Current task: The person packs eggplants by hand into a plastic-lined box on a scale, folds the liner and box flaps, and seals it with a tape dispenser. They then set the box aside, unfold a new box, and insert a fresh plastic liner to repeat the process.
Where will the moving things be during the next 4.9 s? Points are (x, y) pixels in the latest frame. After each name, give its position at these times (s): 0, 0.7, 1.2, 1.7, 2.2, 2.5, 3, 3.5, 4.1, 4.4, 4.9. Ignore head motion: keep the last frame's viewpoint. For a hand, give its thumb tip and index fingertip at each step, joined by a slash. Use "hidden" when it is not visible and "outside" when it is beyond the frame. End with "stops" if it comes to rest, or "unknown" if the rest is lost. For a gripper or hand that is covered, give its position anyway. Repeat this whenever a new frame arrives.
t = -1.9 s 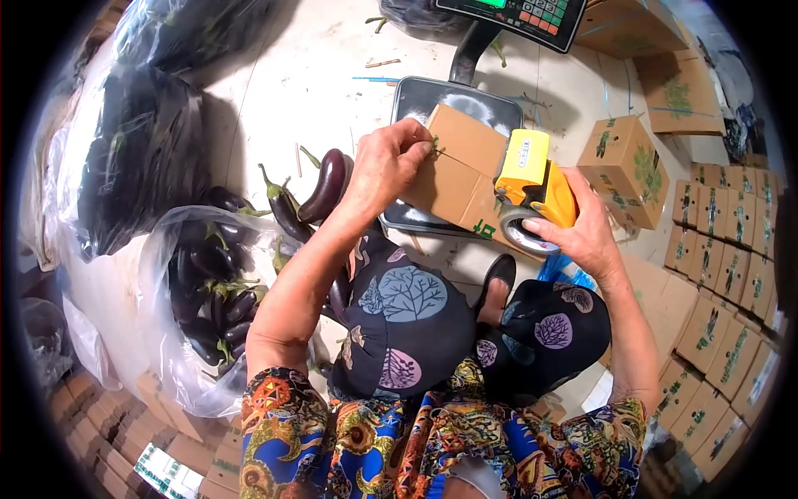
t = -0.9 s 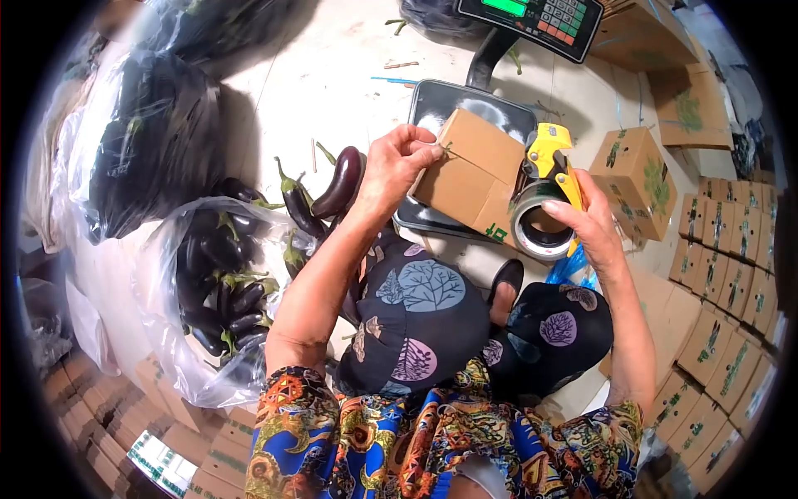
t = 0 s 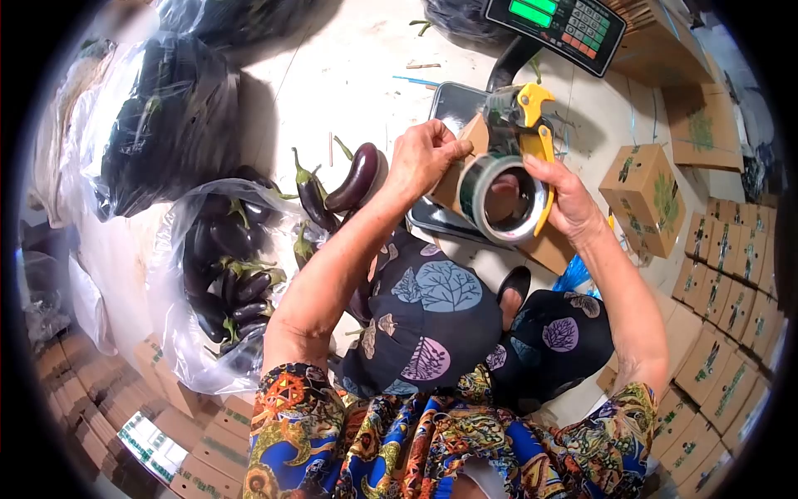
yellow tape dispenser: (514, 168) (531, 194) (563, 205) (546, 204) (539, 179) (539, 187) (532, 197) (538, 188) (507, 178) (509, 182) (523, 187)
cardboard box of eggplants: (464, 168) (484, 176) (484, 176) (484, 176) (484, 176) (484, 176) (484, 176) (484, 176) (479, 187) stops
left hand: (462, 145)/(451, 151) (484, 179)/(475, 111) (450, 152)/(444, 99) (482, 181)/(457, 110) (491, 139)/(493, 170) (477, 147)/(488, 172) (483, 157)/(481, 175) (383, 109)/(378, 128) (441, 150)/(432, 158) (436, 155)/(437, 146) (456, 110)/(469, 109)
right hand: (529, 156)/(503, 150) (551, 213)/(515, 162) (591, 229)/(533, 155) (567, 238)/(531, 172) (532, 227)/(547, 166) (537, 228)/(555, 170) (536, 238)/(561, 189) (547, 222)/(570, 183) (517, 206)/(535, 171) (516, 207)/(533, 174) (528, 211)/(542, 172)

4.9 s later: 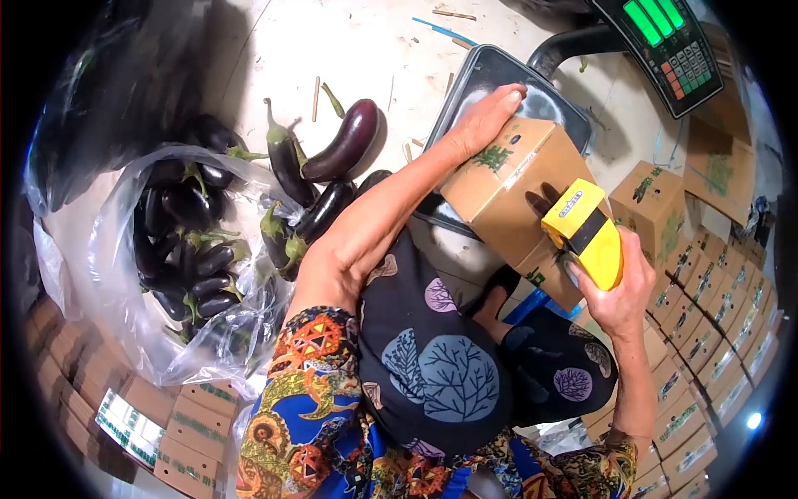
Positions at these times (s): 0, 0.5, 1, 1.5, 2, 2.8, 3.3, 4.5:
yellow tape dispenser: (583, 235) (570, 211) (599, 284) (568, 263) (549, 257) (547, 262) (546, 243) hidden
cardboard box of eggplants: (521, 203) (539, 236) (581, 246) (596, 253) (595, 251) (600, 275) (596, 280) (580, 259)
left hand: (516, 94)/(522, 92) (574, 142)/(560, 97) (565, 131)/(550, 93) (571, 128)/(554, 95) (564, 126)/(544, 98) (587, 176)/(572, 147) (590, 176)/(575, 158) (630, 201)/(608, 198)
right hand: (580, 264)/(611, 228) (585, 263)/(617, 235) (606, 313)/(631, 297) (568, 289)/(597, 267) (552, 278)/(575, 263) (564, 283)/(569, 268) (557, 265)/(570, 250) (581, 292)/(574, 272)

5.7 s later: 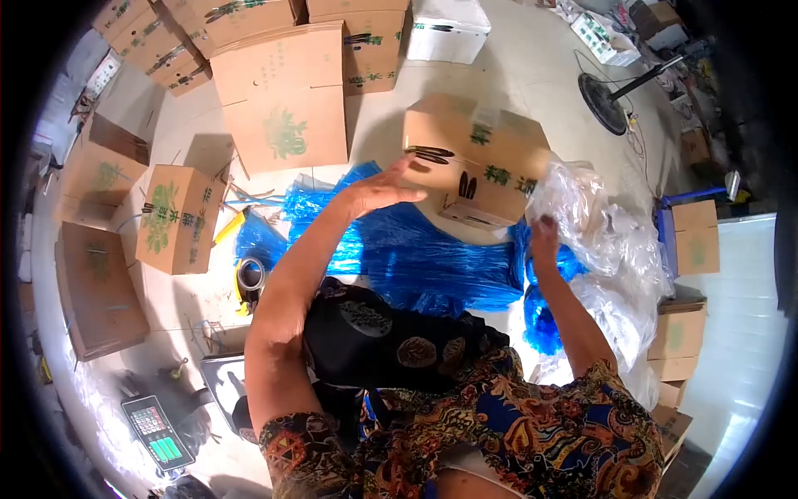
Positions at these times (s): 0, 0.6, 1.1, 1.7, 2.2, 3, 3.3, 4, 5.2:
cardboard box of eggplants: (474, 156) (434, 125) (383, 147) (345, 195) (415, 143) stops
empty folding cardboard box: (284, 100) (284, 100) (284, 100) (284, 100) (284, 100) (267, 94) (260, 101) (169, 205) (166, 308)
stack of flattened cardboard boxes: (284, 94) (284, 94) (284, 94) (284, 94) (284, 94) (269, 86) (262, 93) (182, 184) (231, 169)
left hand: (429, 198)/(418, 159) (405, 187)/(401, 161) (366, 182)/(335, 155) (315, 229)/(295, 206) (371, 196)/(360, 157) (288, 280)/(288, 267) (292, 299)/(293, 288) (206, 196)/(198, 184) (195, 327)/(188, 315)
right hand: (535, 215)/(538, 207) (490, 127)/(494, 105) (416, 130)/(426, 112) (392, 155)/(381, 161) (457, 211)/(468, 181) (326, 44)/(360, 32) (310, 48)/(318, 39) (207, 175)/(219, 158) (268, 127)/(277, 121)

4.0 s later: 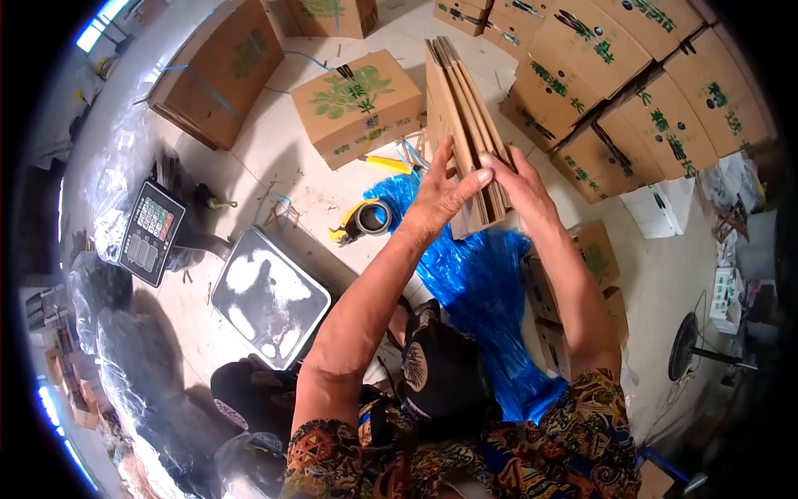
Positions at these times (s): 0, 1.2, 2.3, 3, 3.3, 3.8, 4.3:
empty folding cardboard box: (443, 131) (367, 163) (186, 341) (230, 338) (228, 335) (235, 328) (249, 303)
stack of flattened cardboard boxes: (471, 135) (496, 161) (232, 182) (220, 200) stops
left hand: (489, 176)/(457, 137) (323, 225)/(322, 207) (186, 424)/(183, 413) (206, 413)/(207, 410) (200, 387)/(199, 376) (159, 346)/(158, 335) (170, 338)/(161, 319)
right hand: (489, 153)/(492, 144) (544, 174)/(546, 173) (288, 223)/(290, 199) (237, 219)/(252, 239) (233, 364)/(233, 336) (242, 371)/(244, 352) (219, 321)/(239, 309)

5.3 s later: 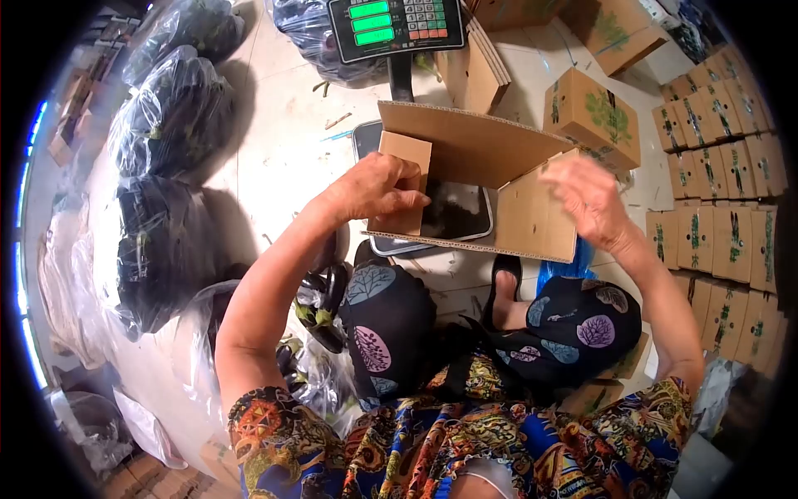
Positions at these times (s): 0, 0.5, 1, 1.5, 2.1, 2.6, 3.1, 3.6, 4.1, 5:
yellow tape dispenser: (562, 196) (562, 196) (562, 196) (562, 196) (562, 196) (540, 197) (610, 171) (627, 152) (522, 157) (474, 174)
empty folding cardboard box: (471, 185) (464, 186) (463, 184) (453, 195) (469, 208) (466, 223) (472, 215) (472, 207) (464, 208) (444, 217)
left hand: (422, 198)/(402, 196) (370, 151)/(385, 173) (391, 139)/(364, 122) (387, 134)/(391, 123) (423, 136)/(421, 136) (423, 132)/(420, 136) (424, 130)/(423, 136) (423, 133)/(420, 138) (417, 131)/(418, 134) (396, 131)/(415, 161)
right hand: (550, 192)/(544, 178) (440, 203)/(421, 170) (513, 132)/(516, 98) (495, 237)/(490, 167) (539, 171)/(536, 162) (560, 198)/(554, 183) (609, 180)/(609, 166) (648, 166)/(630, 148) (519, 198)/(535, 148) (478, 210)/(491, 152)

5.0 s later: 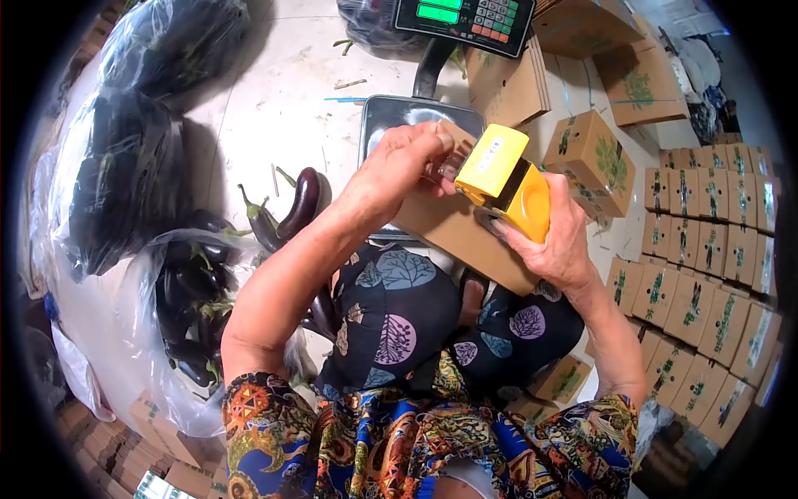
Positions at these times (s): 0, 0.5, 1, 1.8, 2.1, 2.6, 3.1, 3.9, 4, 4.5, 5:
yellow tape dispenser: (505, 187) (497, 182) (486, 179) (473, 187) (472, 185) (476, 181) (574, 268) (533, 267) (531, 277) (498, 258) (571, 229)
empty folding cardboard box: (461, 218) (461, 218) (461, 218) (457, 212) (447, 211) (457, 221) (475, 208) (471, 207) (465, 207) (473, 210) (493, 206)
left hand: (455, 121)/(458, 157) (454, 136)/(459, 163) (408, 119)/(399, 138) (404, 160)/(400, 167) (400, 131)/(404, 131) (466, 120)/(461, 102) (448, 122)/(443, 117) (439, 115)/(428, 110) (427, 124)/(428, 111) (428, 125)/(438, 113) (441, 111)/(425, 117)
right hand: (500, 223)/(532, 174) (499, 221)/(528, 172) (490, 226)/(525, 178) (492, 221)/(515, 180) (486, 216)/(510, 181) (493, 214)/(516, 174) (576, 291)/(596, 267) (525, 281)/(543, 263) (527, 291)/(543, 274) (491, 257)/(496, 245) (573, 206)/(556, 182)

